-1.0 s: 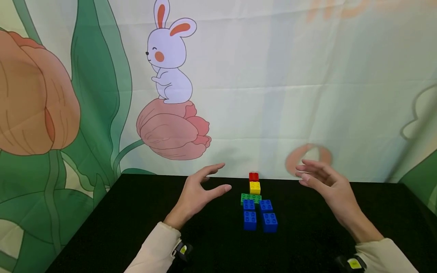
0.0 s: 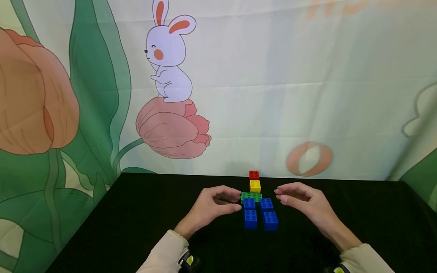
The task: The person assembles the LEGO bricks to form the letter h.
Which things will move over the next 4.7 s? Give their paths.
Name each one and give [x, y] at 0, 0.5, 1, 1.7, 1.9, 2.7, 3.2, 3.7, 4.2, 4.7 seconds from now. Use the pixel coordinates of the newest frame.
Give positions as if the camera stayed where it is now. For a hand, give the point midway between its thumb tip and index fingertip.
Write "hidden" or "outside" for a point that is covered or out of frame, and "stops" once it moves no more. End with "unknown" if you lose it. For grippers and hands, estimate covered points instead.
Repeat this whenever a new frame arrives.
blue square brick: [270, 221] [270, 221] [270, 221] [270, 221] [270, 221] [270, 221] [270, 218] [267, 207] [256, 204] [254, 207]
left hand: [237, 194] [241, 201] [243, 205] [243, 208] stops
right hand: [275, 187] [274, 194] [274, 198] [272, 207] [271, 207] [271, 207] [271, 204] [268, 195] [259, 193] [256, 195]

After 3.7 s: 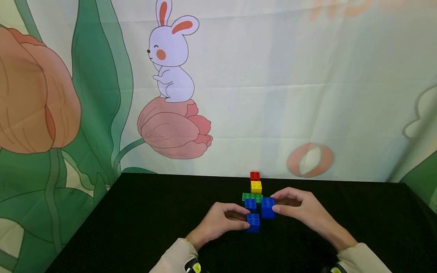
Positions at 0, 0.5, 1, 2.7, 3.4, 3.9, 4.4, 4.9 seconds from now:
blue square brick: [268, 208] [258, 204] [255, 207] [254, 213] stops
right hand: [269, 195] [260, 193] [258, 195] [256, 200] stops

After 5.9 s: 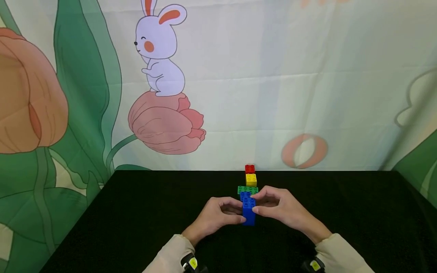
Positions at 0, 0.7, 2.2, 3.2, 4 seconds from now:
blue square brick: [249, 218] [249, 219] [237, 203] [227, 194] [224, 192]
blue square brick: [249, 207] [249, 207] [236, 191] [226, 183] [223, 181]
left hand: [242, 205] [241, 205] [230, 192] [222, 184] [220, 181]
right hand: [251, 198] [251, 198] [259, 183] [263, 182] [263, 187]

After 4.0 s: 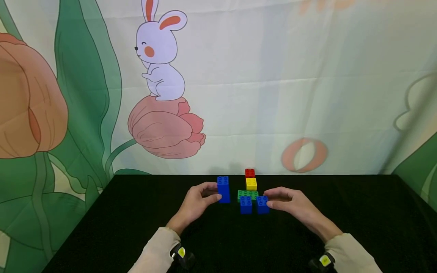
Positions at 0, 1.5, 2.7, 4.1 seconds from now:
left hand: [220, 185] [220, 187] [222, 176] [239, 188]

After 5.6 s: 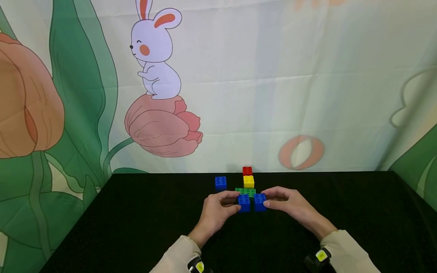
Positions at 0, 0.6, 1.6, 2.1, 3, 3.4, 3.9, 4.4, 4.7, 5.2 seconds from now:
blue square brick: [244, 202] [247, 201] [257, 190] [259, 190] stops
left hand: [238, 195] [241, 193] [250, 183] [252, 182] stops

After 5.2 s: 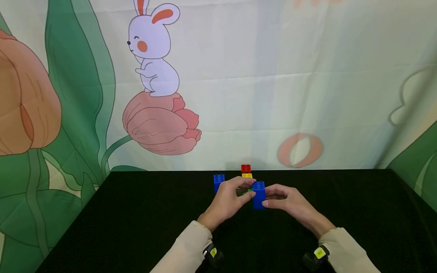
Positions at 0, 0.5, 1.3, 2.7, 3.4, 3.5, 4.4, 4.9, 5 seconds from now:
left hand: [253, 182] [253, 183] [254, 184] [254, 185] [249, 182] [246, 179] [225, 167] [220, 170] [220, 171]

